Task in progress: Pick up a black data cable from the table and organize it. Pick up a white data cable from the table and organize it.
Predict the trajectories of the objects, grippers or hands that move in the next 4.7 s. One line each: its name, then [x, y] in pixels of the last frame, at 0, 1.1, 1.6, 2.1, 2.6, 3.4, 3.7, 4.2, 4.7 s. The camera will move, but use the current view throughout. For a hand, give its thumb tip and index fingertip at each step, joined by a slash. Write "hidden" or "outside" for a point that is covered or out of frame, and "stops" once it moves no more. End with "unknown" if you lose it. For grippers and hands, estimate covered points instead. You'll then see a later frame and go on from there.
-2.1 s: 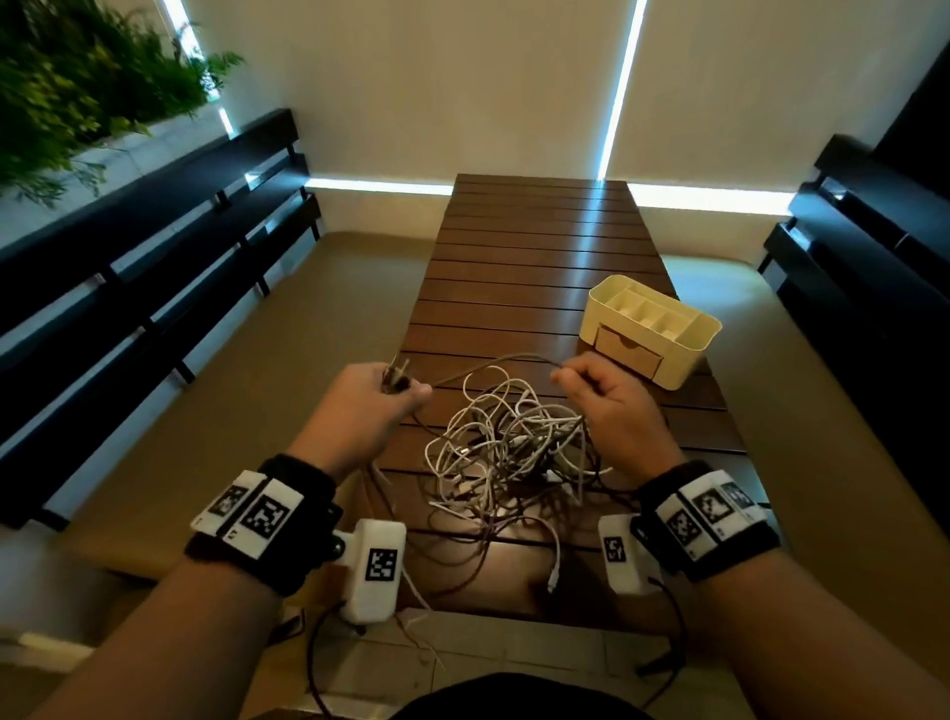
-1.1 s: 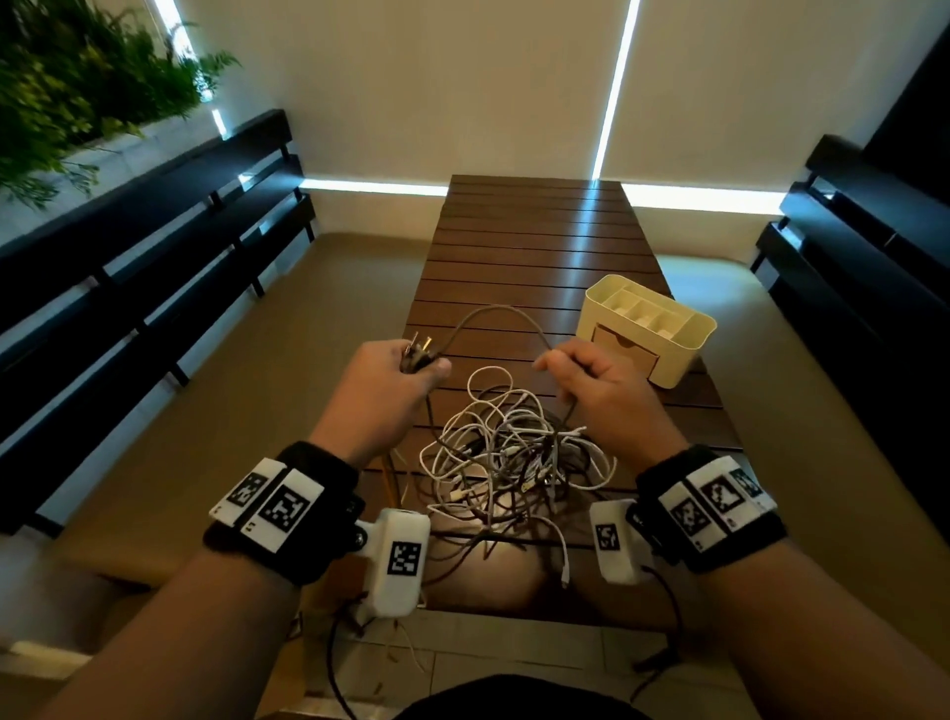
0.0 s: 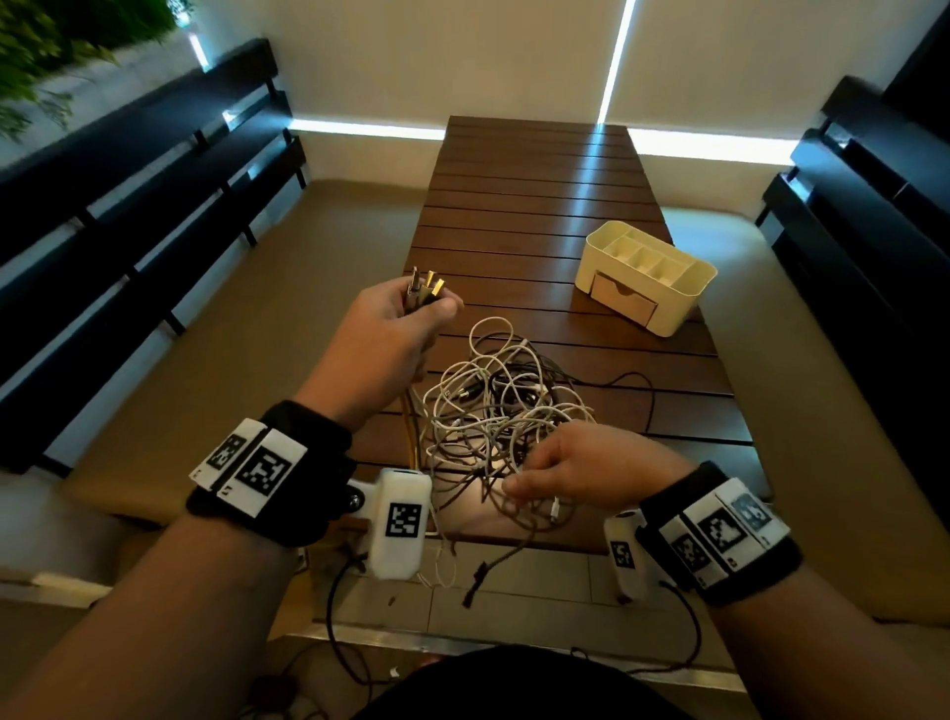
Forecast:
bundle of cables with plug ends: [422, 294] [470, 372] [509, 367] [504, 353] [503, 370] [462, 357] [435, 343] [415, 329] [407, 327]
left hand: [447, 302]/[452, 318] [499, 377]/[505, 372] [540, 388]/[541, 346] [519, 363]/[526, 377] [520, 374]/[523, 390] [478, 365]/[483, 381] [451, 350]/[454, 364] [432, 337]/[432, 351] [423, 335]/[424, 349]
right hand: [501, 480]/[519, 506] [497, 350]/[484, 325] [511, 366]/[504, 343] [645, 409]/[642, 409] [560, 514]/[545, 494] [577, 392]/[573, 354] [548, 392]/[533, 402] [516, 368]/[514, 371] [523, 377]/[528, 387]

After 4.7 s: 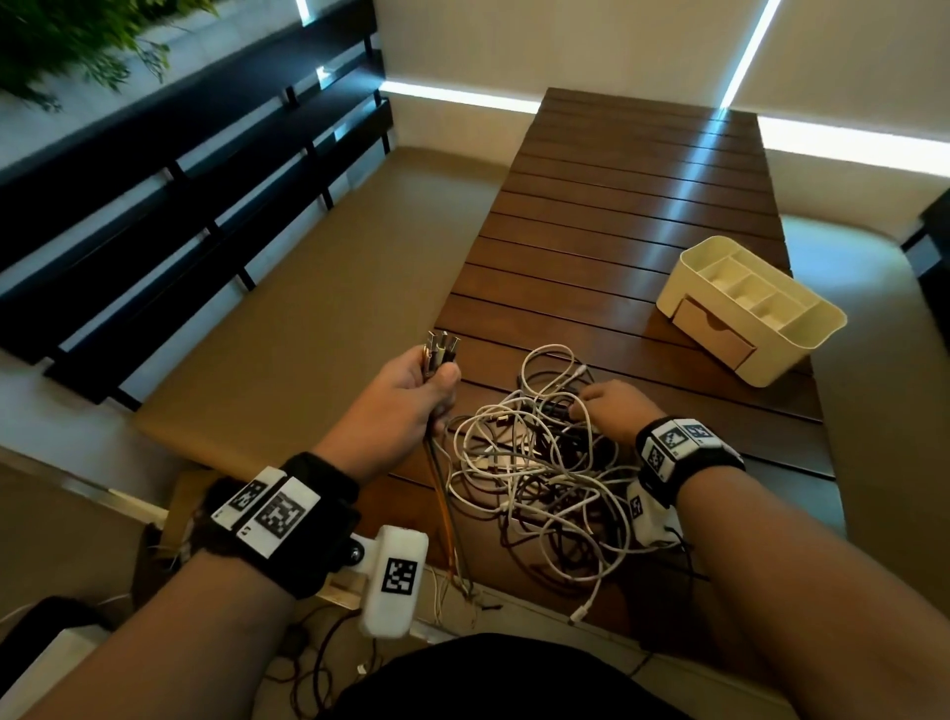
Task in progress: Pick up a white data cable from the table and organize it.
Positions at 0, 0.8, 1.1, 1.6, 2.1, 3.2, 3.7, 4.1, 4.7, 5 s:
bundle of cables with plug ends: [438, 355] [449, 347] [471, 326] [502, 342] [493, 341] [524, 361] [529, 366] [508, 322] [437, 300] [512, 361]
white data cable: [552, 347] [606, 352] [652, 338] [557, 407] [529, 417] [539, 499] [540, 536] [505, 514] [575, 477] [571, 451]
left hand: [454, 367]/[453, 383] [464, 357]/[464, 375] [487, 335]/[500, 346] [524, 347]/[548, 346] [512, 343]/[533, 358] [535, 368]/[554, 382] [558, 379]/[561, 395] [526, 330]/[543, 345] [483, 307]/[466, 325] [560, 387]/[544, 391]
right hand: [572, 410]/[575, 422] [630, 357]/[623, 353] [693, 276]/[697, 266] [563, 395]/[551, 368] [548, 390]/[536, 365] [550, 376]/[554, 348] [574, 366]/[560, 324] [534, 396]/[519, 357] [598, 399]/[590, 413] [578, 372]/[567, 383]

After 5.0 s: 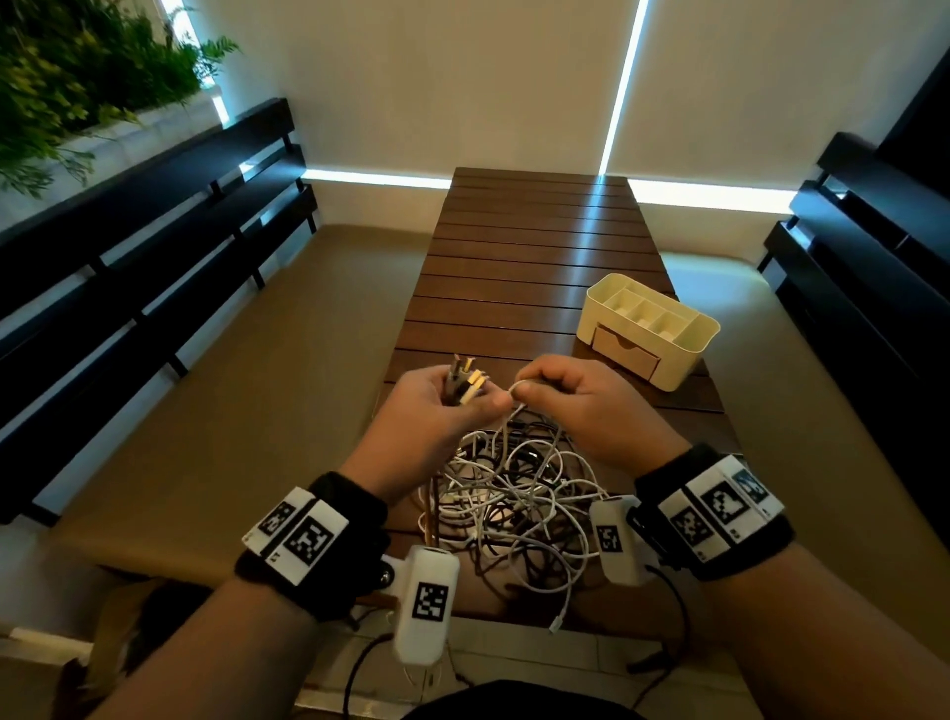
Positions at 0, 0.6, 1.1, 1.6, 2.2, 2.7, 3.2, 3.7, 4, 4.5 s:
bundle of cables with plug ends: [463, 384] [402, 358] [443, 368] [410, 379] [394, 362] [467, 386] [396, 378] [403, 342] [354, 364] [317, 383]
white data cable: [514, 399] [495, 380] [504, 382] [491, 410] [485, 379] [502, 390] [478, 360] [481, 356] [469, 349] [387, 470]
left hand: [505, 398]/[493, 406] [440, 359]/[435, 365] [483, 371]/[471, 392] [447, 381]/[435, 342] [441, 362]/[432, 394] [499, 391]/[487, 410] [426, 380]/[421, 395] [442, 342]/[430, 371] [390, 359]/[385, 385] [355, 376]/[358, 388]
right hand: [518, 386]/[511, 395] [549, 379]/[546, 393] [523, 391]/[517, 406] [536, 411]/[542, 422] [528, 400]/[522, 415] [502, 379]/[497, 383] [541, 361]/[540, 379] [514, 383]/[509, 396] [552, 357]/[543, 376] [500, 574]/[508, 574]

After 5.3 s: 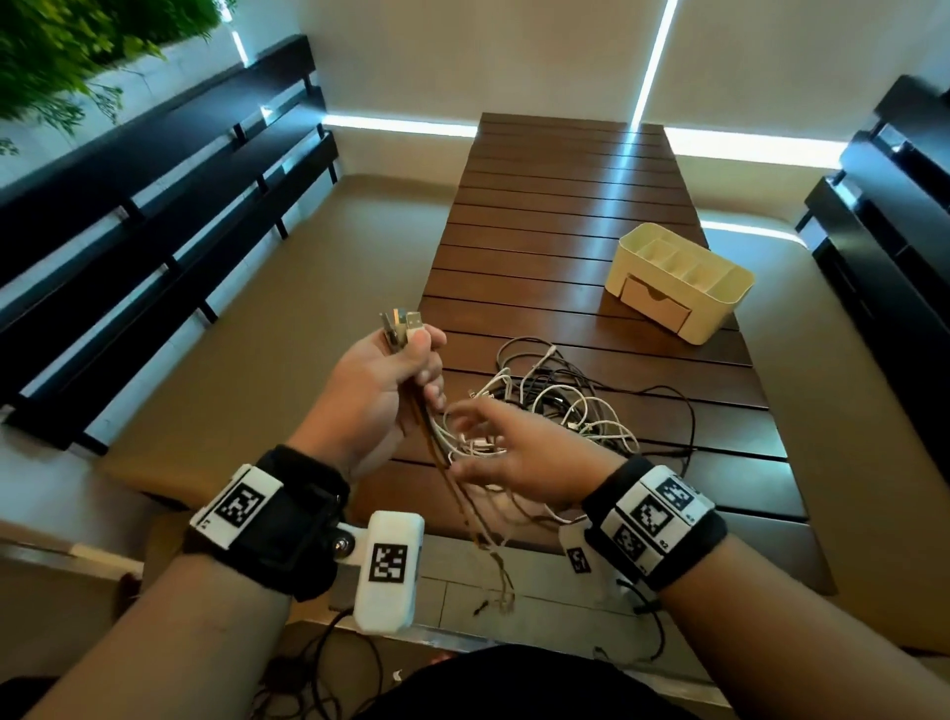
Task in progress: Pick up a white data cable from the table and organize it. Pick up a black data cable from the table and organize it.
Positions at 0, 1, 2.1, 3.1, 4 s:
bundle of cables with plug ends: [401, 336] [380, 340] [433, 330] [489, 327] [521, 305]
white data cable: [445, 439] [420, 442] hidden hidden hidden
black data cable: hidden [482, 396] [567, 282] [545, 349] [556, 328]
tangle of white and black cables: [552, 411] [552, 411] [520, 416] [558, 430] [558, 430]
left hand: [424, 331]/[444, 342] [402, 338]/[396, 350] [456, 329]/[454, 345] [505, 330]/[520, 331] [539, 307]/[552, 310]
right hand: [450, 468]/[445, 419] [497, 395]/[489, 388] [564, 238]/[576, 234] [536, 337]/[550, 318] [552, 294]/[552, 291]

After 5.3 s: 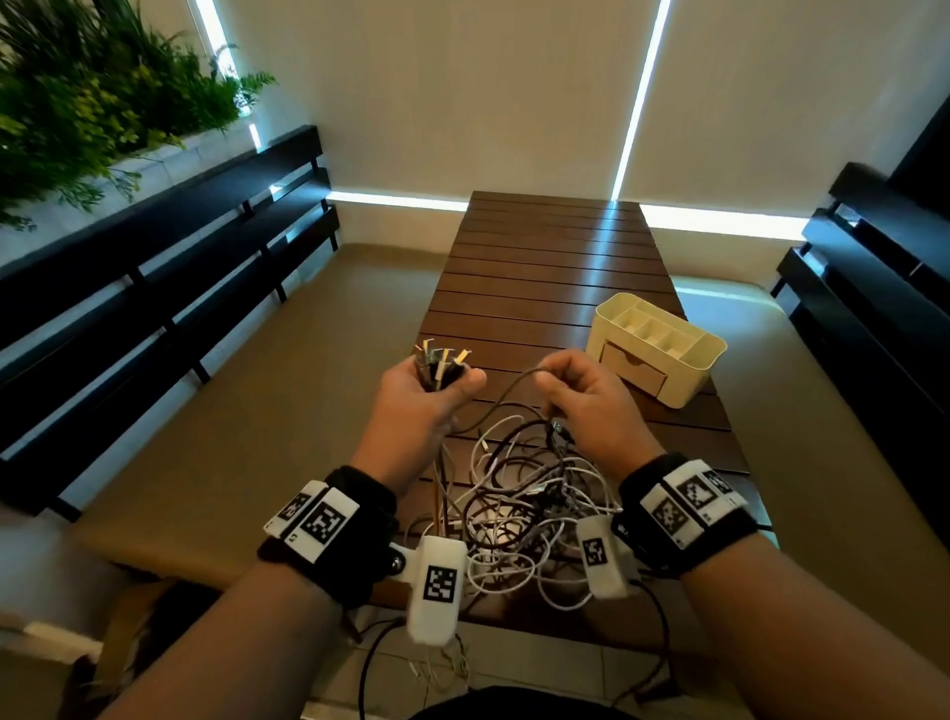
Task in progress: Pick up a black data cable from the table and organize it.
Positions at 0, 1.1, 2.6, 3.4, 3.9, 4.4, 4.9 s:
bundle of cables with plug ends: [438, 371] [386, 381] [480, 375] [453, 366] [485, 372] [426, 390] [468, 380]
black data cable: [509, 387] [484, 379] [510, 373] [514, 386] [520, 391] [505, 345] [507, 395]
left hand: [476, 372]/[467, 375] [424, 383]/[413, 396] [513, 387]/[496, 395] [482, 386]/[467, 387] [523, 383]/[495, 400] [456, 399]/[442, 412] [503, 391]/[480, 405]
right hand: [538, 376]/[534, 378] [553, 359]/[552, 369] [518, 367]/[509, 370] [531, 380]/[528, 383] [519, 392]/[517, 399] [561, 341]/[556, 349] [513, 387]/[510, 400]

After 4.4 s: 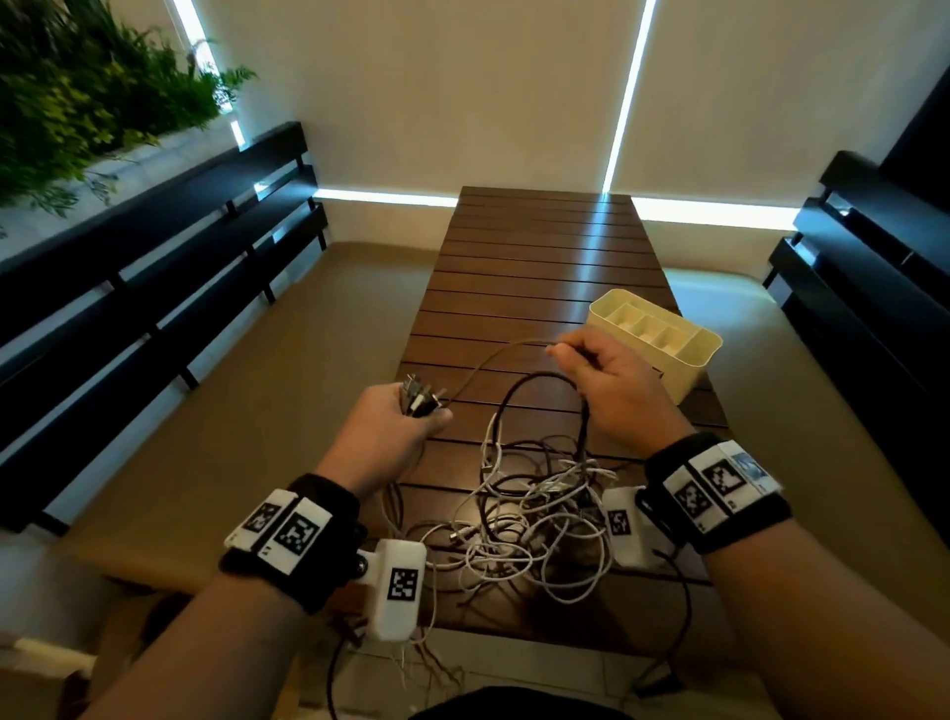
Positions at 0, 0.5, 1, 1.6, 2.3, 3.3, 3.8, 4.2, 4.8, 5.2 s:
bundle of cables with plug ends: [417, 399] [460, 390] [419, 377] [399, 363] [399, 417] [407, 427] [416, 400] [423, 385] [424, 395] [410, 411]
black data cable: [497, 352] [501, 404] [498, 371] [464, 443] [412, 564] [447, 553] [432, 513] [433, 491] [433, 503] [421, 521]
left hand: [448, 408]/[434, 422] [497, 400]/[473, 415] [455, 378]/[450, 362] [438, 368]/[434, 364] [445, 420]/[432, 434] [437, 423]/[429, 449] [426, 411]/[451, 405] [435, 395]/[456, 394] [434, 406]/[454, 405] [419, 422]/[439, 421]
right hand: [556, 347]/[550, 354] [507, 396]/[504, 409] [537, 367]/[532, 375] [502, 452]/[492, 453] [488, 561]/[487, 511] [575, 465]/[570, 469] [560, 460]/[573, 466] [594, 391]/[588, 398] [604, 437]/[601, 436] [585, 457]/[576, 464]

